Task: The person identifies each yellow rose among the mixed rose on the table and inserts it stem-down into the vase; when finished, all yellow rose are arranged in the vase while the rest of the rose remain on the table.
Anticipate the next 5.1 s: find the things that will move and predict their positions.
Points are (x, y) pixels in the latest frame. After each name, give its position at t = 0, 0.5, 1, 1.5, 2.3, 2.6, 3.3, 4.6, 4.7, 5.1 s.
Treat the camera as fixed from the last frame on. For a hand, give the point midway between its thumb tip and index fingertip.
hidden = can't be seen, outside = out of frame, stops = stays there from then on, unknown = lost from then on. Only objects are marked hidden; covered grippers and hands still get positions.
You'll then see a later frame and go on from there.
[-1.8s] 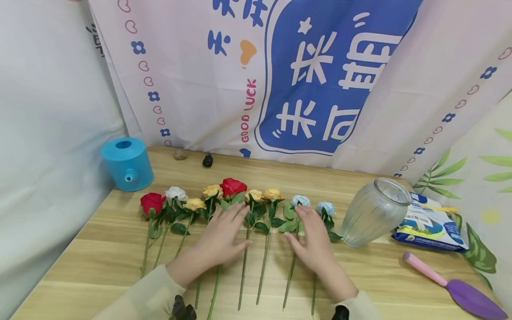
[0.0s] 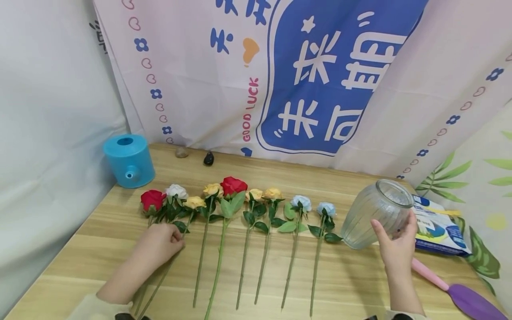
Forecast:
yellow rose: (182, 238) (185, 239) (182, 229) (216, 181) (309, 132) (348, 129) (377, 164) (377, 192) stops
left hand: (177, 242) (178, 246) (176, 230) (211, 182) (307, 139) (344, 133) (373, 168) (311, 171) (282, 168) (201, 195)

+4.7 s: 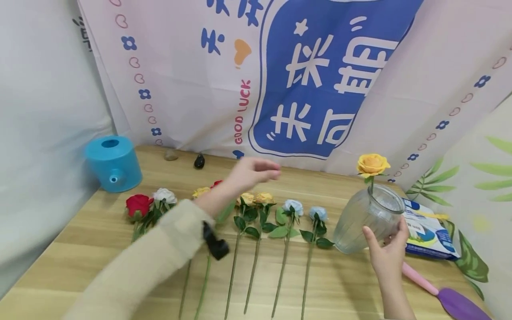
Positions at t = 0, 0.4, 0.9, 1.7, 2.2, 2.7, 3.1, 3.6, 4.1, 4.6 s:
yellow rose: (200, 194) (200, 194) (200, 194) (187, 242) (184, 238) (200, 211) (236, 191) (306, 155) (353, 158) (369, 172)
left hand: (274, 172) (189, 200) (187, 232) (192, 234) (186, 229) (200, 207) (235, 184) (299, 148) (346, 154) (363, 170)

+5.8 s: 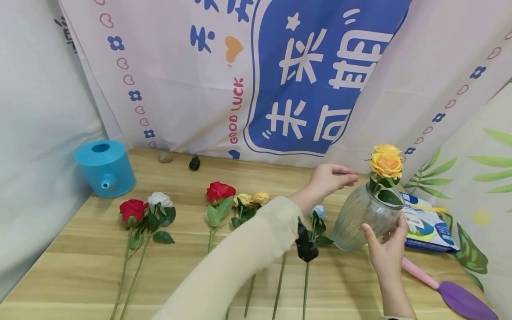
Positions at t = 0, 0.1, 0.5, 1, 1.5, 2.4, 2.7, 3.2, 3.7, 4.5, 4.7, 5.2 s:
yellow rose: (239, 220) (239, 220) (239, 220) (239, 220) (231, 250) (251, 217) (279, 186) (347, 131) (360, 141) (373, 178) (374, 181) (371, 184)
left hand: (349, 175) (338, 172) (257, 181) (225, 236) (232, 239) (247, 210) (276, 180) (339, 124) (355, 138) (366, 177) (365, 180) (351, 183)

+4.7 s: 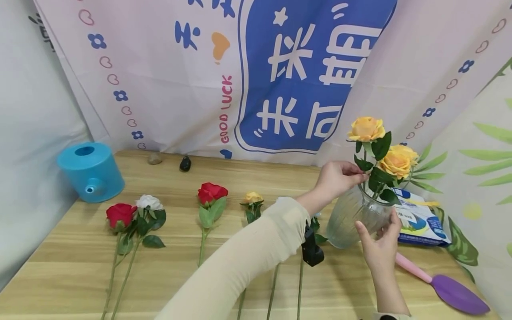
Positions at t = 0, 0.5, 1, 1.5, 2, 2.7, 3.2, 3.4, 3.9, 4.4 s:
yellow rose: (252, 212) (252, 212) (252, 212) (249, 236) (247, 236) (253, 215) (310, 152) (332, 136) (353, 158) (375, 186)
left hand: (357, 177) (344, 181) (270, 183) (242, 229) (240, 231) (248, 212) (303, 143) (323, 127) (346, 153) (365, 184)

